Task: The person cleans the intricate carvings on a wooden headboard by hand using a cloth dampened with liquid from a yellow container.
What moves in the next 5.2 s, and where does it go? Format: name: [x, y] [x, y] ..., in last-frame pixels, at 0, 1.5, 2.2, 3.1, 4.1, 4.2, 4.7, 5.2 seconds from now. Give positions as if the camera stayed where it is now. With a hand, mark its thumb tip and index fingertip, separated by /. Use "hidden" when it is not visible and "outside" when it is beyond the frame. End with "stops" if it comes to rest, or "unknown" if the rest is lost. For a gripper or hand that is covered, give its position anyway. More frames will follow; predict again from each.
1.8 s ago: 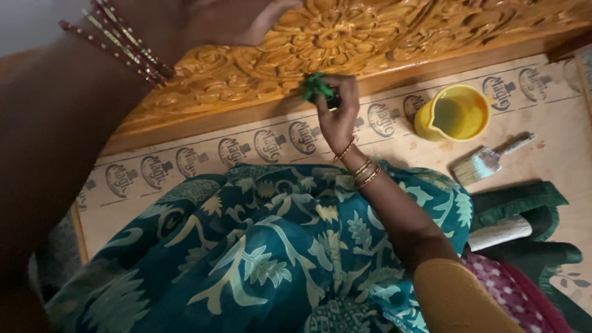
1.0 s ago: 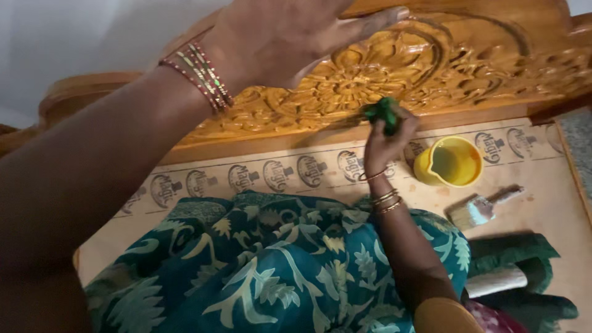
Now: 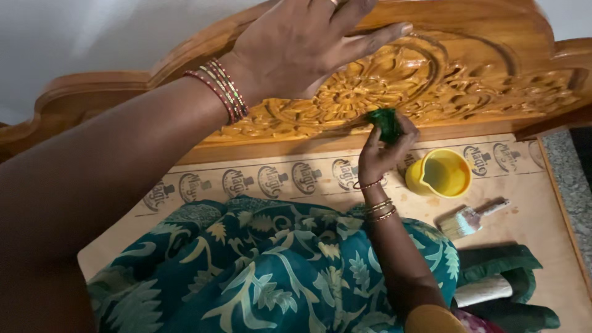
small crumpled green cloth: [385, 124] [342, 123] [377, 123] [372, 123] [388, 118] [376, 119] [354, 115] [352, 103]
right hand: [376, 125]/[391, 117] [340, 130]/[343, 119] [370, 125]/[379, 118] [368, 125]/[374, 119] [382, 121]/[391, 112] [368, 123]/[380, 111] [346, 127]/[354, 110] [312, 134]/[344, 100]

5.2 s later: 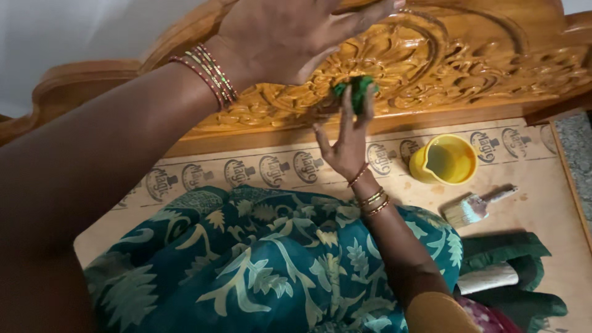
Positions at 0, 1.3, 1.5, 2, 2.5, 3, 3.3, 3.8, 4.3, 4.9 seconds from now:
small crumpled green cloth: [356, 92] [344, 87] [364, 82] [331, 102] [341, 94] [342, 89] [383, 77] [336, 89] [335, 93] [368, 93]
left hand: [329, 48]/[390, 9] [324, 47]/[381, 5] [327, 33]/[381, 9] [324, 39]/[384, 13] [326, 44]/[379, 12] [328, 42]/[380, 11] [335, 38]/[381, 12] [341, 47]/[390, 11] [330, 36]/[381, 13] [326, 50]/[378, 16]
right hand: [315, 125]/[348, 89] [303, 132]/[330, 92] [324, 124]/[355, 91] [322, 133]/[329, 110] [331, 122]/[337, 96] [326, 126]/[333, 99] [347, 108]/[369, 83] [319, 122]/[333, 93] [321, 124]/[330, 96] [365, 111]/[368, 98]

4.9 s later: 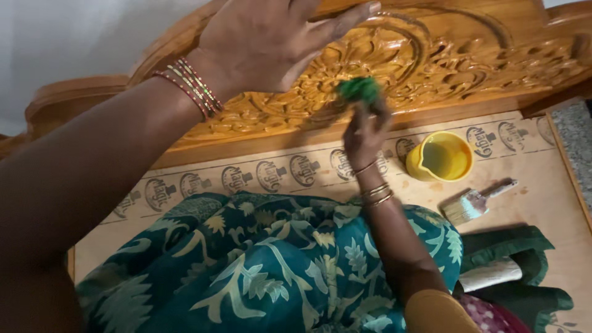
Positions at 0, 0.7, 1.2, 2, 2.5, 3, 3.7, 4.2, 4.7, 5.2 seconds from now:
small crumpled green cloth: [359, 91] [396, 108] [395, 112] [395, 111] [381, 113] [413, 98] [342, 107] [344, 106] [348, 110] [363, 92]
left hand: [311, 51]/[358, 14] [312, 46]/[360, 13] [311, 44]/[362, 13] [307, 48]/[362, 12] [305, 47]/[359, 11] [304, 49]/[363, 12] [303, 44]/[359, 7] [314, 38]/[367, 4] [297, 43]/outside [311, 21]/outside
right hand: [357, 109]/[358, 96] [394, 104]/[404, 105] [396, 107]/[406, 107] [400, 110]/[410, 108] [393, 118]/[394, 113] [396, 105]/[421, 95] [344, 116]/[345, 110] [343, 113]/[345, 104] [355, 116]/[359, 108] [368, 96]/[377, 83]

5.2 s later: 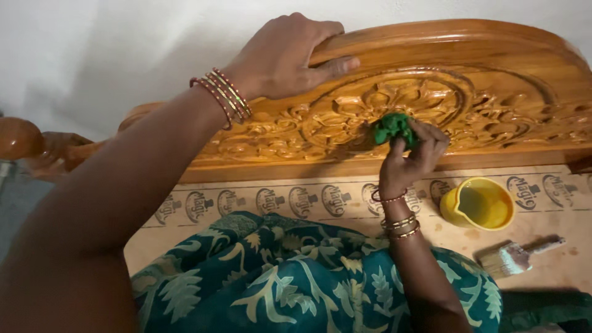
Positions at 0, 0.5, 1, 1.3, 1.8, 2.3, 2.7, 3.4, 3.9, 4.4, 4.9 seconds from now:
small crumpled green cloth: [393, 130] [400, 117] [378, 112] [308, 136] [348, 115] [349, 106] [385, 104] [325, 118] [317, 129] [309, 129] [301, 134]
left hand: [354, 71]/[334, 47] [348, 68]/[321, 45] [351, 71]/[325, 42] [350, 71]/[325, 40] [349, 74]/[325, 47] [348, 65]/[319, 52] [353, 72]/[325, 60] [354, 67]/[333, 42] [351, 70]/[325, 53] [351, 67]/[320, 51] [340, 81]/[311, 55]
right hand: [398, 133]/[407, 123] [391, 119]/[402, 109] [368, 111]/[373, 103] [313, 143]/[309, 134] [347, 122]/[351, 109] [357, 109]/[360, 91] [385, 113]/[394, 90] [331, 120]/[322, 113] [326, 137]/[317, 127] [321, 135]/[310, 123] [310, 129]/[305, 124]

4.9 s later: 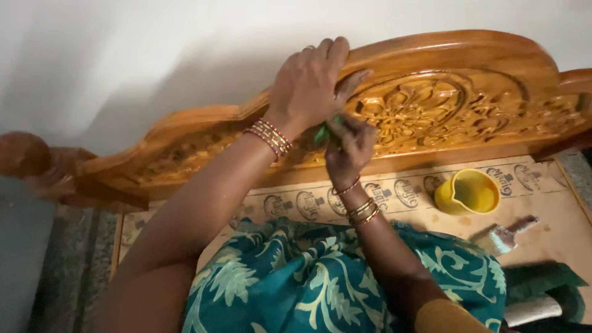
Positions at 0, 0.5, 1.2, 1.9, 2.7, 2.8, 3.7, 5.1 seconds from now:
small crumpled green cloth: [327, 130] [391, 90] [365, 91] [354, 95] [484, 92] [479, 93] hidden [420, 137]
left hand: [368, 79]/[337, 58] [361, 69]/[338, 60] [358, 78]/[334, 59] [361, 78]/[335, 57] [353, 78]/[331, 62] [352, 82]/[331, 63] [360, 100]/[331, 58] [310, 96]/[304, 85]
right hand: [333, 126]/[332, 121] [381, 87]/[386, 77] [353, 104]/[357, 93] [344, 109]/[344, 112] [477, 101]/[484, 95] [474, 99]/[483, 92] [308, 142]/[305, 132] [418, 143]/[427, 136]

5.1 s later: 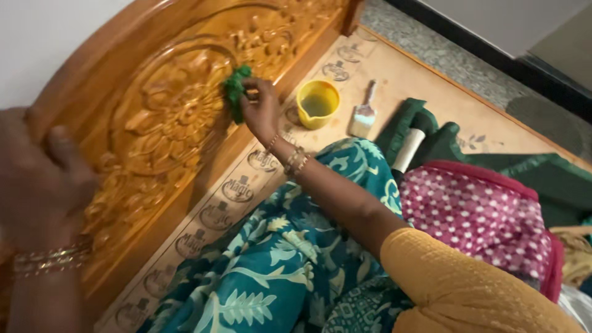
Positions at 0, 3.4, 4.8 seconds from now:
small crumpled green cloth: [237, 91] [205, 133] [240, 91]
left hand: [57, 146]/[44, 138] [83, 119]/[67, 104] [40, 127]/[14, 113]
right hand: [240, 97]/[241, 86] [204, 131]/[207, 129] [243, 100]/[242, 89]

